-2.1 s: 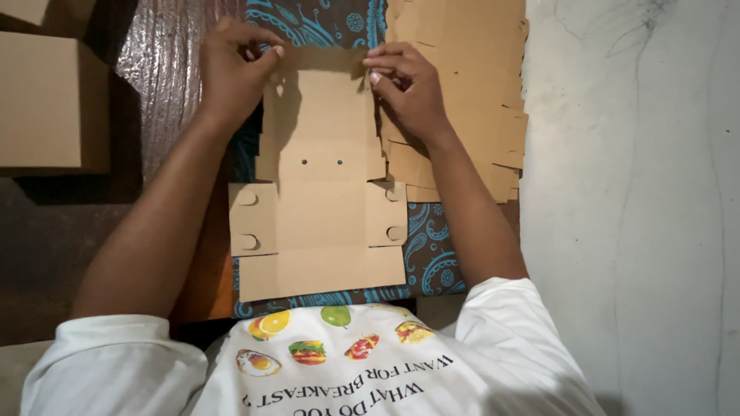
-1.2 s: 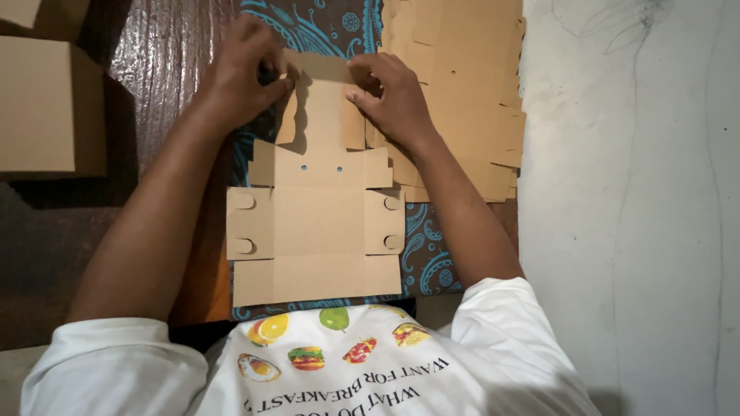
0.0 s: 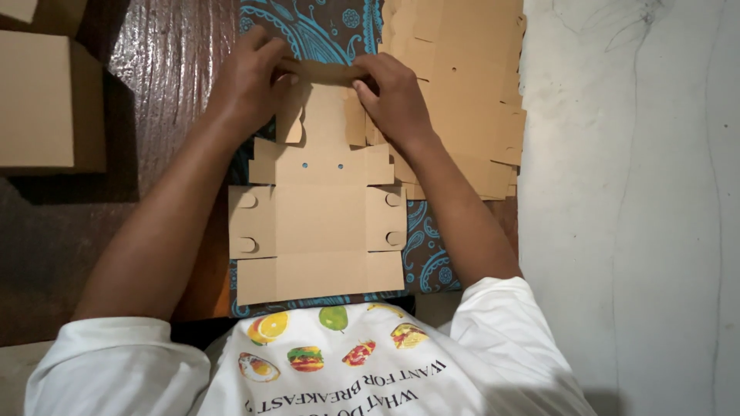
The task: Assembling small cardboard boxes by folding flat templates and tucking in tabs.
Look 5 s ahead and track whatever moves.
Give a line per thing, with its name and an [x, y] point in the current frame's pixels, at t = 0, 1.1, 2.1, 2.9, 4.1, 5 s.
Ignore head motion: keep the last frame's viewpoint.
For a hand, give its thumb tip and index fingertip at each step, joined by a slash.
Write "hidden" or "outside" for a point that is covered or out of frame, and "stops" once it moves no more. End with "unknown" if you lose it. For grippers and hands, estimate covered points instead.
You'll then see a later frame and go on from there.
brown cardboard box template: [321, 187] [322, 190] [322, 194] [322, 194] [323, 198] [326, 208]
left hand: [290, 74]/[284, 62] [294, 107]/[291, 71] [293, 123]/[277, 116] [259, 153]/[281, 111] [315, 167]/[345, 135] [351, 160]/[353, 153]
right hand: [358, 84]/[354, 68] [351, 115]/[347, 83] [347, 125]/[363, 121] [389, 160]/[356, 124] [340, 143]/[349, 116] [353, 140]/[347, 114]

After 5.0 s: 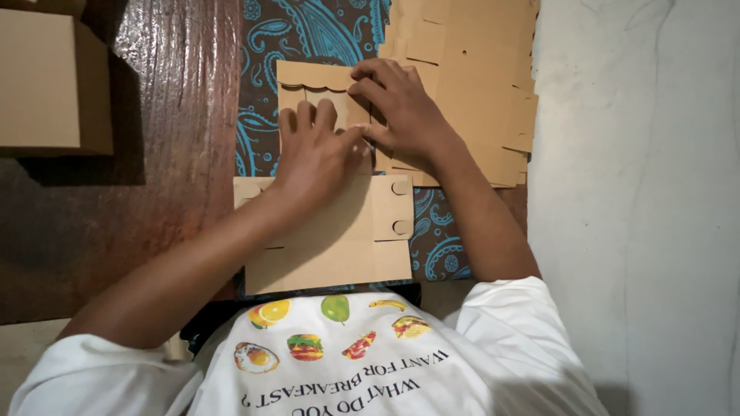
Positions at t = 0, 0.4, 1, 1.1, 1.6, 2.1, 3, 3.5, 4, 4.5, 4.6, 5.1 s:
brown cardboard box template: [332, 193] [331, 193] [309, 178] [308, 173] [303, 168] [297, 159] [298, 149] [298, 147] [299, 147] [304, 146] stops
left hand: [357, 144]/[359, 138] [366, 144]/[348, 82] [346, 119]/[340, 73] [342, 112]/[338, 66] [343, 105]/[338, 60] [332, 118]/[343, 75] [266, 80]/[285, 58] [243, 83]/[246, 66] [251, 162]/[264, 147] [286, 162]/[280, 160] [284, 163]/[287, 153] [290, 169]/[271, 146]
right hand: [360, 124]/[354, 97] [356, 128]/[350, 92] [404, 186]/[407, 167] [392, 187]/[399, 161] [355, 182]/[345, 156] [328, 167]/[315, 111] [298, 158]/[273, 93] [302, 156]/[277, 106] [304, 158]/[277, 108] [304, 155]/[278, 108] [307, 156]/[290, 116] [305, 146]/[298, 91]

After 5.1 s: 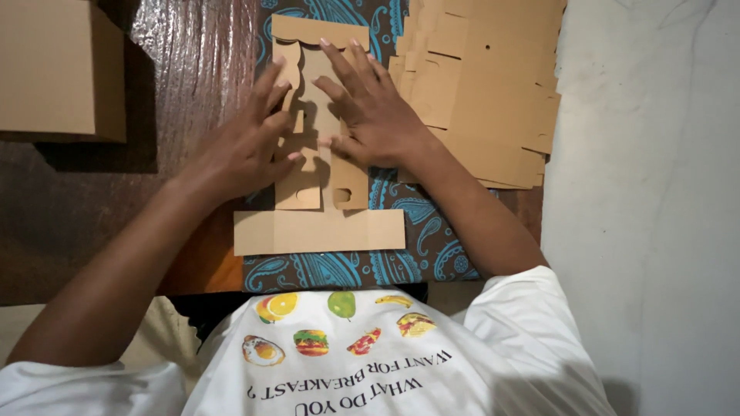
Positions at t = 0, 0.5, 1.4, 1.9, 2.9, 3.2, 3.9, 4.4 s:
brown cardboard box template: [319, 141] [320, 142] [321, 134] [321, 137] [323, 139] [322, 137] [322, 120] [320, 122]
left hand: [301, 163]/[283, 139] [298, 149]/[290, 131] [284, 172]/[285, 168] [240, 184]/[268, 192] [275, 259]/[280, 220] [281, 244]/[288, 214] [283, 194]/[295, 177] [302, 195]/[302, 168]
right hand: [317, 140]/[312, 83] [349, 116]/[352, 111] [346, 125]/[351, 131] [376, 187]/[358, 181] [354, 267]/[358, 234] [359, 250]/[353, 228] [354, 203]/[350, 182] [344, 193]/[347, 152]

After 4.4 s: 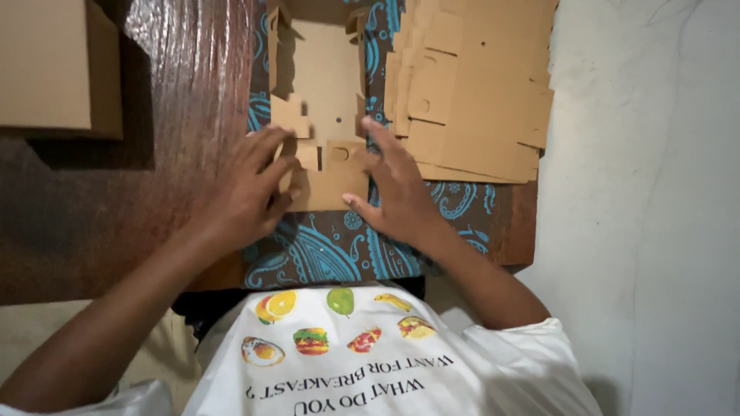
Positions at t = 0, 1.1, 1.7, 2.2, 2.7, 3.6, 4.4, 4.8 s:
brown cardboard box template: [319, 118] [319, 117] [320, 109] [331, 92] [337, 71] [339, 67] stops
left hand: [302, 191]/[302, 164] [294, 215]/[288, 188] [282, 186]/[301, 160] [291, 159]/[307, 144] [305, 138]/[310, 132] [310, 132]/[315, 117] [312, 131]/[315, 114] [298, 121]/[310, 90]
right hand: [343, 189]/[347, 148] [342, 208]/[342, 181] [347, 192]/[342, 171] [357, 160]/[352, 138] [360, 138]/[371, 135] [364, 135]/[365, 126] [365, 135]/[356, 114] [370, 127]/[365, 101]

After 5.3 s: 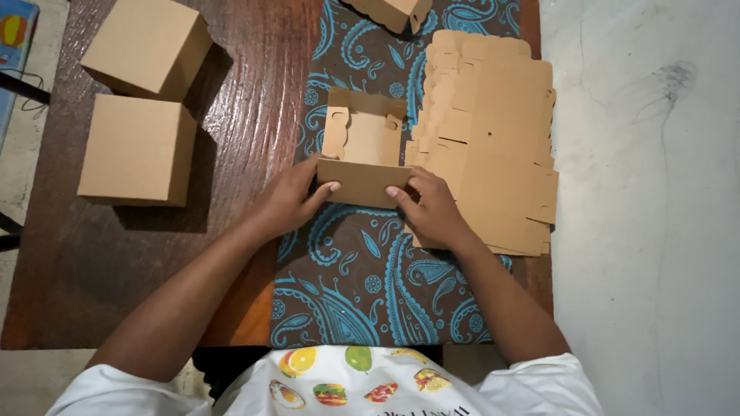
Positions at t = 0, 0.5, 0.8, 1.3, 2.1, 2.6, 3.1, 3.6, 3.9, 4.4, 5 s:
left hand: [338, 188]/[334, 167] [331, 172]/[323, 170] [331, 172]/[321, 169] [332, 171]/[323, 169] [324, 167]/[323, 173] [326, 166]/[325, 165] [326, 166]/[326, 167] [326, 163]/[330, 152] [329, 166]/[330, 148] [327, 164]/[333, 142] [327, 168]/[328, 134]
right hand: [389, 191]/[402, 198] [398, 180]/[414, 201] [398, 177]/[411, 198] [396, 178]/[404, 183] [398, 177]/[402, 180] [400, 178]/[403, 173] [399, 177]/[405, 172] [397, 176]/[406, 163] [395, 176]/[404, 159] [393, 176]/[405, 157] [398, 178]/[408, 142]

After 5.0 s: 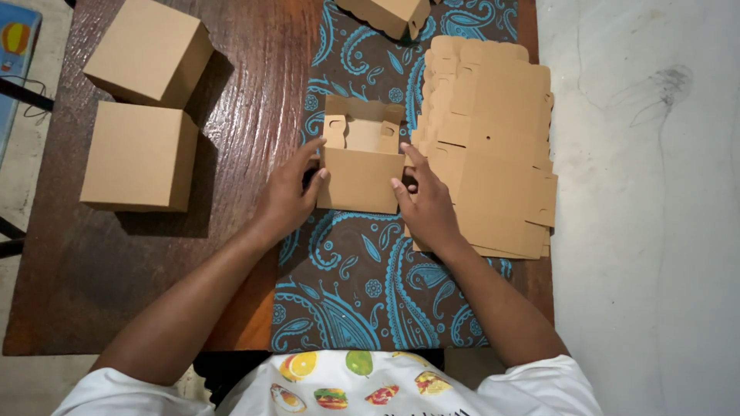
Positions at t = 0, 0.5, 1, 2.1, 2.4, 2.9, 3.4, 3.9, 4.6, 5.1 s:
brown cardboard box template: [363, 156] [363, 157] [362, 157] [362, 159] [360, 188] [358, 197] [357, 204] stops
left hand: [326, 172]/[328, 139] [325, 172]/[327, 140] [324, 173]/[324, 139] [327, 178]/[330, 157] [329, 186]/[325, 184] [333, 189]/[328, 145] [334, 195]/[331, 147] [337, 196]/[333, 147] [335, 193]/[340, 154] [334, 190]/[337, 176]
right hand: [397, 182]/[407, 147] [394, 184]/[396, 153] [393, 184]/[394, 152] [390, 186]/[389, 160] [385, 190]/[386, 186] [379, 192]/[400, 147] [380, 196]/[394, 157] [381, 194]/[387, 151] [380, 195]/[385, 156] [380, 194]/[383, 181]

